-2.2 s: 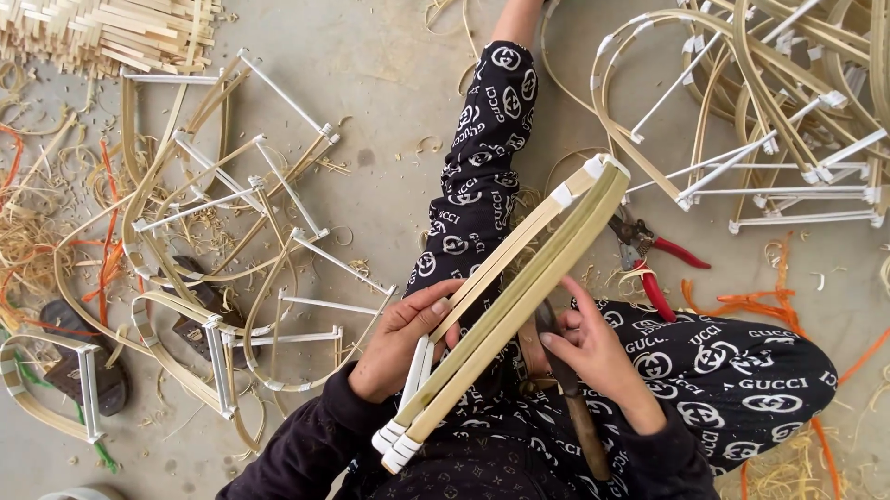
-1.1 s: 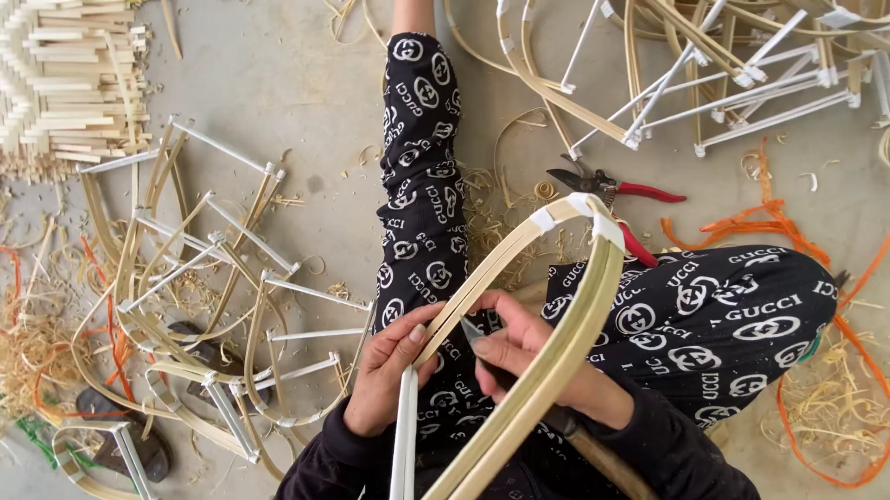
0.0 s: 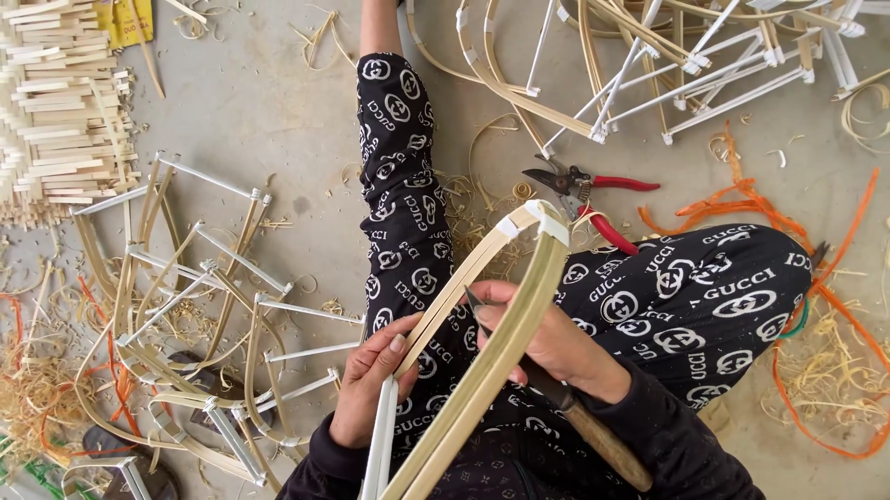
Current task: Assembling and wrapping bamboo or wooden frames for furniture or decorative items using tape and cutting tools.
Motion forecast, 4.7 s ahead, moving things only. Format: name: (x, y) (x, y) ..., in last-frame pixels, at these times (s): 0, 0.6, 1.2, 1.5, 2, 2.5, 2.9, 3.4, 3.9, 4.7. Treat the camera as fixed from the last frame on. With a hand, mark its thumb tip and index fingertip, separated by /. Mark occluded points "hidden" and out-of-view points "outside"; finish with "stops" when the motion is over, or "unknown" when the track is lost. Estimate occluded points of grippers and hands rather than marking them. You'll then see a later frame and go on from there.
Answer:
bent bamboo frame with white crossbars: (466, 361) (469, 362) (469, 356) (459, 357) (525, 299) (523, 262) (533, 293) (498, 304) (533, 354) (518, 327)
knife with wooden handle: (556, 393) (548, 414) (558, 407) (578, 377) (537, 411) (563, 406) (560, 406) (596, 391) (529, 354) (602, 394)
left hand: (401, 341)/(422, 317) (405, 343)/(429, 320) (410, 346)/(432, 324) (401, 354)/(427, 332) (436, 293)/(440, 250) (452, 310)/(469, 291) (457, 329)/(480, 312) (440, 353)/(465, 344) (441, 338)/(465, 331) (440, 340)/(464, 332)
right hand: (479, 314)/(457, 302) (476, 333)/(454, 316) (485, 318)/(468, 295) (509, 288)/(516, 293) (462, 342)/(446, 340) (502, 324)/(491, 279) (488, 331)/(476, 302) (543, 287)/(526, 257) (503, 329)/(496, 309) (542, 306)/(534, 267)

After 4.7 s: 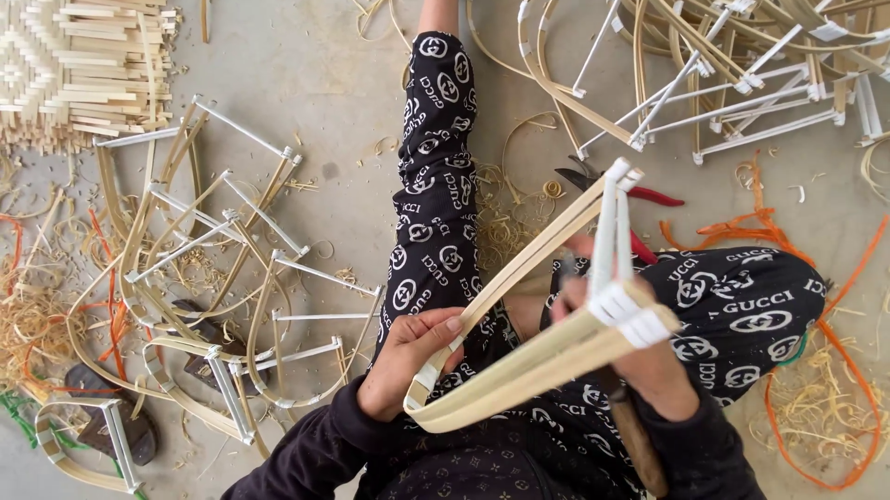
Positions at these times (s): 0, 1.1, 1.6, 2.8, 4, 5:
bent bamboo frame with white crossbars: (535, 317) (531, 339) (554, 359) (530, 326) hidden hidden
knife with wooden handle: (615, 389) (617, 389) (543, 424) (561, 412) hidden hidden
left hand: (457, 320)/(480, 316) (450, 339)/(469, 345) (455, 323)/(478, 322) (452, 326)/(473, 329) unknown
right hand: (565, 297)/(560, 260) (559, 306)/(552, 278) (485, 351)/(476, 311) (496, 333)/(478, 320) (509, 266)/(506, 234) unknown

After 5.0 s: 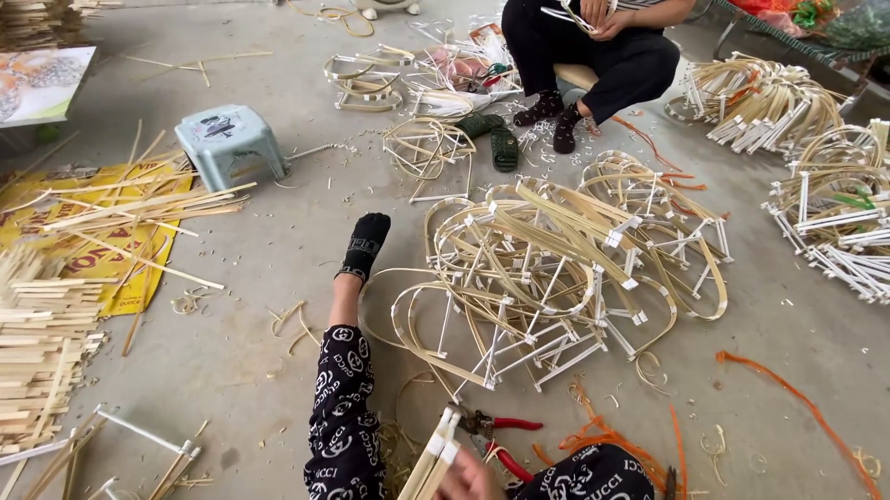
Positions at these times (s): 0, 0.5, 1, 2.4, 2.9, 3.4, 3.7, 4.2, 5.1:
bent bamboo frame with white crossbars: hidden hidden (405, 464) outside (438, 465) hidden hidden hidden hidden
bent bamboo frame with white crossbars: outside outside outside outside outside outside outside outside (332, 487)

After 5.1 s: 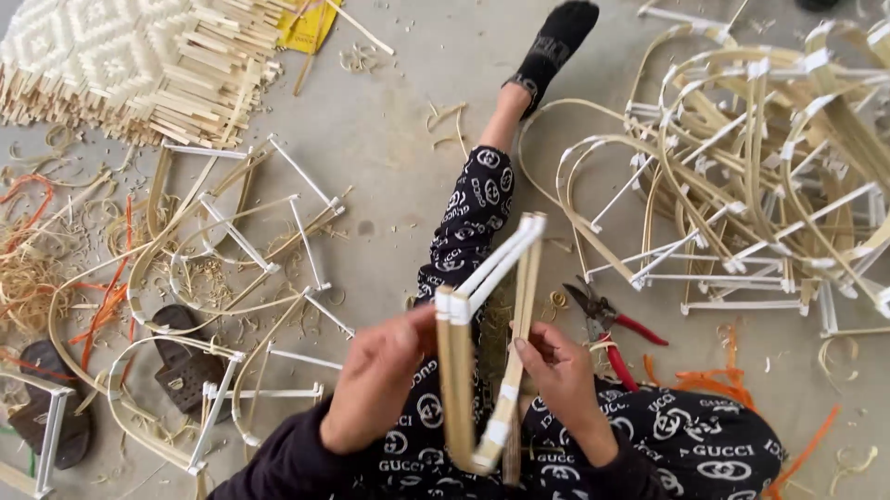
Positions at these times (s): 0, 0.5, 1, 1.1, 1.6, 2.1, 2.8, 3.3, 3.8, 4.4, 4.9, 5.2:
knife with wooden handle: (512, 437) (512, 437) (522, 416) (533, 411) (593, 454) (585, 490) outside (493, 469) (481, 478) (500, 488) outside outside
bent bamboo frame with white crossbars: (487, 340) (527, 465) (456, 348) (466, 352) (497, 371) (516, 388) (532, 426) (577, 454) outside outside outside outside
left hand: (410, 326)/(460, 313) (444, 404)/(462, 409) (432, 351)/(451, 342) (437, 349)/(457, 343) (454, 361)/(474, 354) (465, 378)/(484, 372) (480, 390)/(498, 385) (491, 385)/(509, 394) (491, 401)/(505, 413) (503, 408)/(518, 415) (469, 415)/(484, 422) (495, 417)/(512, 427)
right hand: (521, 346)/(518, 329) (540, 422)/(523, 409) (510, 373)/(529, 322) (519, 372)/(535, 324) (571, 388)/(584, 336) (556, 397)/(540, 361) (545, 412)/(537, 389) (498, 458)/(491, 409) (484, 466)/(483, 418) (503, 472)/(488, 436) (529, 470)/(524, 437) (497, 486)/(491, 441)

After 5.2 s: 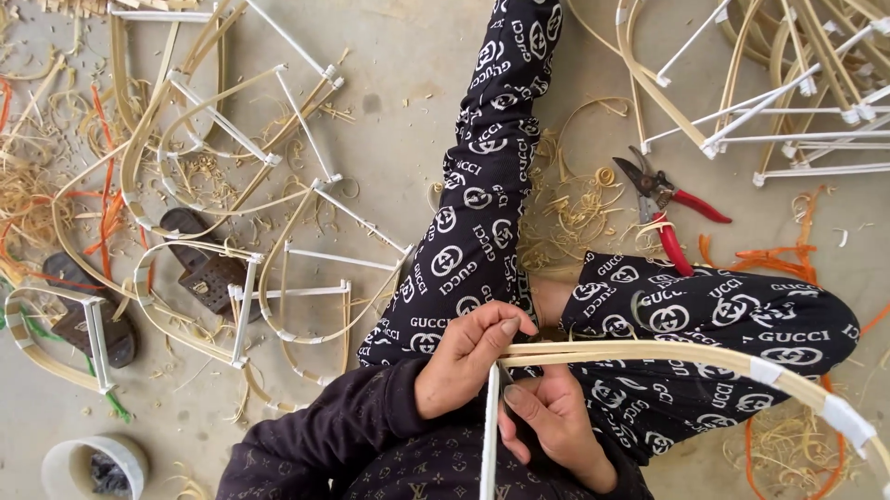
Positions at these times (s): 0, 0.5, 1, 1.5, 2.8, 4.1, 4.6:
knife with wooden handle: (517, 403) (576, 393) (525, 395) (537, 409) (550, 409) (536, 402) (522, 403)
bent bamboo frame with white crossbars: (667, 431) (619, 413) (639, 409) (599, 426) (538, 419) (553, 418) (534, 429)
left hand: (509, 322)/(527, 330) (477, 335)/(496, 342) (502, 337)/(527, 331) (469, 353)/(494, 356) (424, 363)/(450, 362) (477, 356)/(488, 362) (455, 378)/(471, 380)
right hand: (514, 388)/(505, 343) (572, 362)/(570, 324) (525, 381)/(523, 339) (530, 381)/(521, 359) (536, 376)/(532, 333) (526, 379)/(528, 332) (515, 391)/(508, 359)

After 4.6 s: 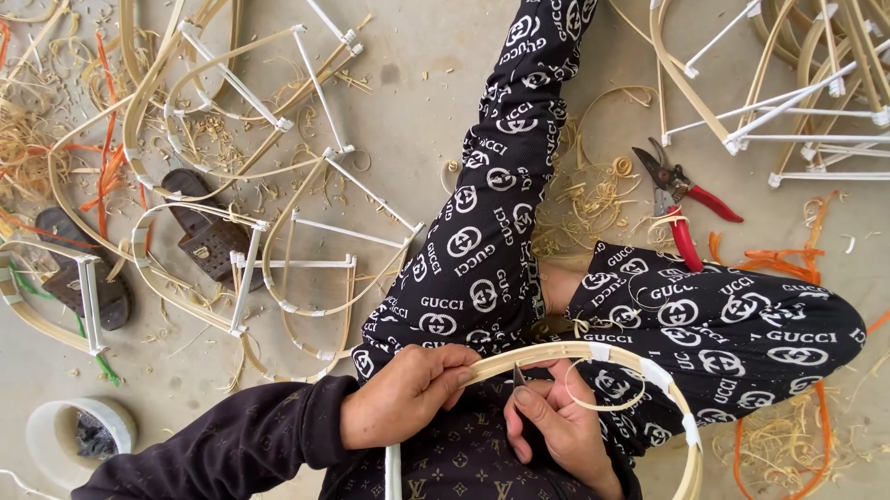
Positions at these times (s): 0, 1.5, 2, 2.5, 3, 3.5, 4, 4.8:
knife with wooden handle: (528, 406) hidden hidden hidden (545, 368) (541, 342) (641, 362) (627, 389)
bent bamboo frame with white crossbars: (542, 433) hidden hidden (541, 386) (504, 401) (512, 378) (462, 275) (548, 222)

